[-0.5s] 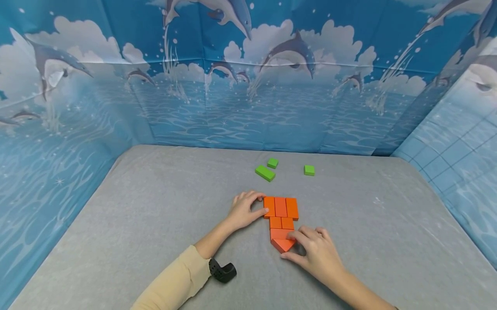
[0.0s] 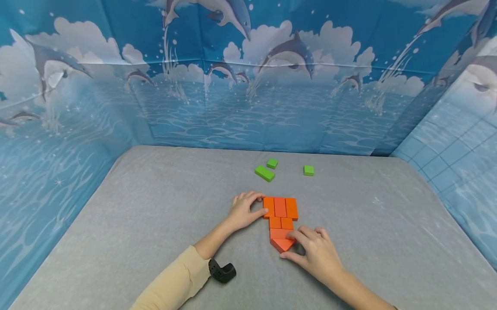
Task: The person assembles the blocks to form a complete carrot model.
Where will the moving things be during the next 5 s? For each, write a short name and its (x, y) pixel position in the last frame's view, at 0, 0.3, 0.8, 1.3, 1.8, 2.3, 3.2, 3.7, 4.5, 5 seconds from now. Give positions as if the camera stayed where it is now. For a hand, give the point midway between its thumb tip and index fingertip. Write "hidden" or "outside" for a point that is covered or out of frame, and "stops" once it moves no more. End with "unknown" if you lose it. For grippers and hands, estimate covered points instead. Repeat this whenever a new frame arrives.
long green rectangular block: (265, 173) (265, 173) (265, 173) (265, 173) (265, 173) (265, 173) (266, 173) (278, 184) (279, 191) (278, 192)
left hand: (274, 204) (276, 206) (280, 215) stops
right hand: (292, 249) (292, 249) (292, 249) (298, 194) (285, 175) (279, 176) (280, 176) (293, 184) (294, 188) (294, 190)

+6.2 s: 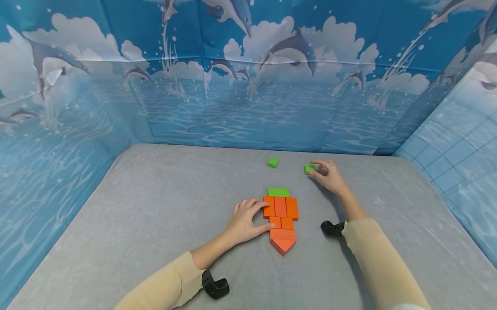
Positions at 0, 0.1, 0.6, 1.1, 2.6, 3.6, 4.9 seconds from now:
small green square block: (309, 170) (309, 170) (309, 170) (299, 174) (291, 185) stops
right hand: (317, 168) (317, 167) (319, 168) (308, 175) (301, 185) (284, 163) (282, 165)

